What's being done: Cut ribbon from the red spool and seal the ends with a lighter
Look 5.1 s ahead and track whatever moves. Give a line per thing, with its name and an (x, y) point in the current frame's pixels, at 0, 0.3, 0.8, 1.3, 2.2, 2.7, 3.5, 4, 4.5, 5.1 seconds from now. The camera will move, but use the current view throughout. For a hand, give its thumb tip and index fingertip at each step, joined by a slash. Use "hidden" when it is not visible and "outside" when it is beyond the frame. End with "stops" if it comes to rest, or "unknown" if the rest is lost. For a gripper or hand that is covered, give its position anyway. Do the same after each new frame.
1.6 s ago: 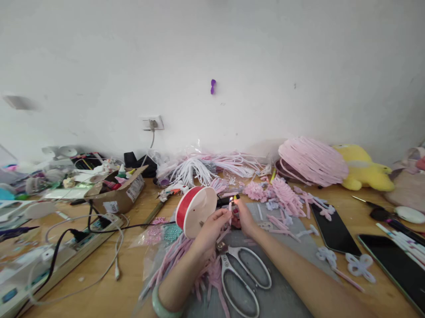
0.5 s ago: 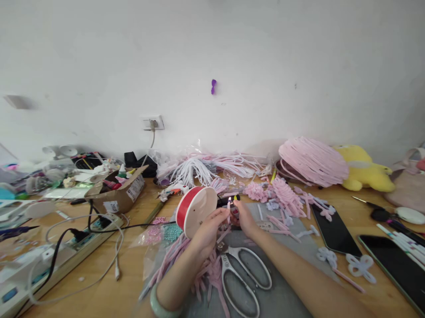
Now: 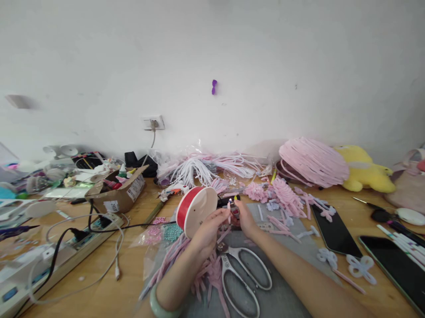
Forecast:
small patterned lighter: (235, 216) (236, 215) (246, 196) (242, 199) (233, 206) (235, 214) stops
short pink fuzzy strip: hidden hidden hidden (224, 232) (219, 209) (227, 214) stops
left hand: (231, 210)/(231, 219) (231, 210)/(230, 220) (222, 253)/(220, 258) (225, 233)/(222, 240) (221, 203)/(221, 210) (233, 209)/(229, 218) stops
right hand: (233, 200)/(232, 209) (233, 198)/(233, 210) (237, 203)/(241, 204) unknown

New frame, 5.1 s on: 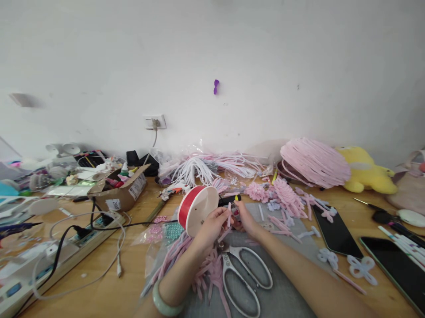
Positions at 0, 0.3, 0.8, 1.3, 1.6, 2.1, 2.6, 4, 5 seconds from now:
short pink fuzzy strip: (229, 215) (230, 215) (230, 215) (230, 215) (230, 215) (229, 215) (223, 208) (233, 215) (232, 214)
left hand: (235, 210)/(232, 217) (234, 210)/(232, 218) (235, 210)/(232, 218) (234, 209)/(231, 219) (233, 210)/(231, 218) (233, 210)/(231, 218) (225, 203)/(224, 209) (237, 214)/(235, 220) (234, 213)/(232, 217)
right hand: (234, 201)/(232, 216) (234, 200)/(234, 217) (234, 202)/(232, 216) (235, 202)/(233, 216) (233, 201)/(231, 216) (234, 200)/(231, 216) (224, 212)/(226, 217) (239, 195)/(237, 214) (233, 200)/(234, 215)

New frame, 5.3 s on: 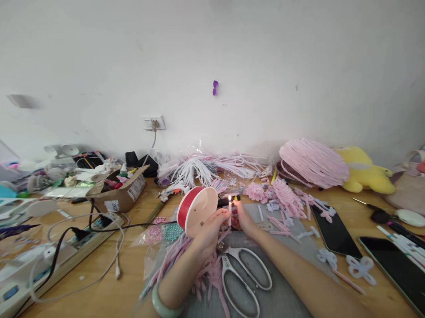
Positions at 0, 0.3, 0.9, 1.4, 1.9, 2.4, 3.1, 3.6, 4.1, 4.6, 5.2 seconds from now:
small patterned lighter: (235, 216) (235, 217) (235, 217) (234, 217) (235, 217) (252, 190) (237, 210) (238, 209) (239, 208) (239, 209) (233, 203)
short pink fuzzy strip: (230, 214) (230, 214) (229, 214) (229, 214) (229, 214) (244, 188) hidden hidden hidden hidden hidden
left hand: (233, 213)/(232, 218) (232, 212)/(231, 217) (232, 213)/(230, 217) (230, 214)/(229, 218) (232, 211)/(231, 217) (229, 223)/(225, 230) (216, 238)/(215, 245) (194, 261)/(199, 269) (187, 258)/(193, 264) (195, 259)/(197, 263) (223, 208)/(228, 211)
right hand: (233, 201)/(232, 216) (232, 201)/(229, 213) (229, 200)/(229, 216) (232, 200)/(230, 215) (235, 195)/(231, 216) (245, 189)/(245, 200) (234, 220)/(233, 220) unknown

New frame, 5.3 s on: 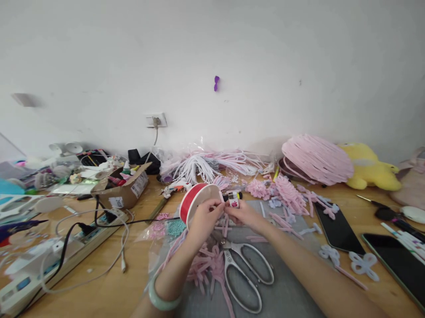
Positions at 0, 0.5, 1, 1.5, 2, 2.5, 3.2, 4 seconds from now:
small patterned lighter: (234, 201) (235, 203) (240, 212) stops
short pink fuzzy strip: (222, 200) (230, 208) (235, 212) stops
left hand: (224, 203)/(227, 208) (234, 209)/(231, 216) (240, 212)/(235, 222) (241, 213)/(236, 224) (239, 212)/(236, 223) stops
right hand: (223, 206)/(230, 211) (232, 198)/(231, 198) (236, 195)/(235, 213) stops

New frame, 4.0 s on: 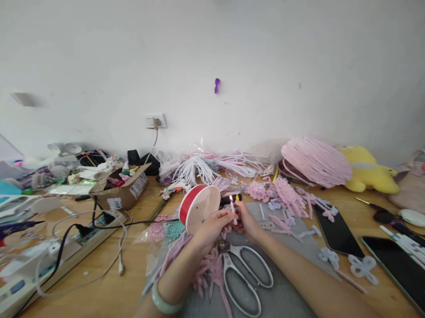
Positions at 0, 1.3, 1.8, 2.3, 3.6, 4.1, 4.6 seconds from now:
small patterned lighter: (238, 216) (239, 200) (239, 202) (240, 216) stops
left hand: (238, 213)/(234, 223) (230, 212)/(231, 211) (231, 216)/(232, 220) (241, 213)/(237, 221) (236, 211)/(234, 214) stops
right hand: (235, 200)/(233, 218) (234, 209)/(239, 212) (233, 205)/(238, 214) (236, 197)/(235, 215) stops

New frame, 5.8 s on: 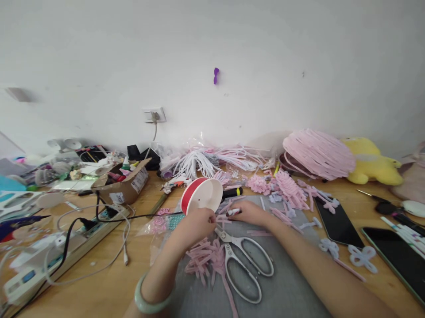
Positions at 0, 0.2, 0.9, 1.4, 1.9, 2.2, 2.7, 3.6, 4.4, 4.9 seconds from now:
small patterned lighter: (234, 212) (239, 205) (242, 194) (240, 198) (240, 206) stops
short pink fuzzy strip: hidden (215, 209) (230, 203) (227, 197) (234, 205) stops
left hand: (213, 224)/(214, 228) (220, 216)/(218, 210) (231, 211)/(231, 217) (230, 200)/(228, 207) (239, 204)/(238, 212) stops
right hand: (230, 217)/(228, 219) (231, 212)/(233, 213) (231, 204)/(233, 206) (240, 185)/(232, 199) (238, 189)/(236, 207) (238, 190)/(234, 206) (239, 190)/(235, 206) (238, 194)/(236, 205) stops

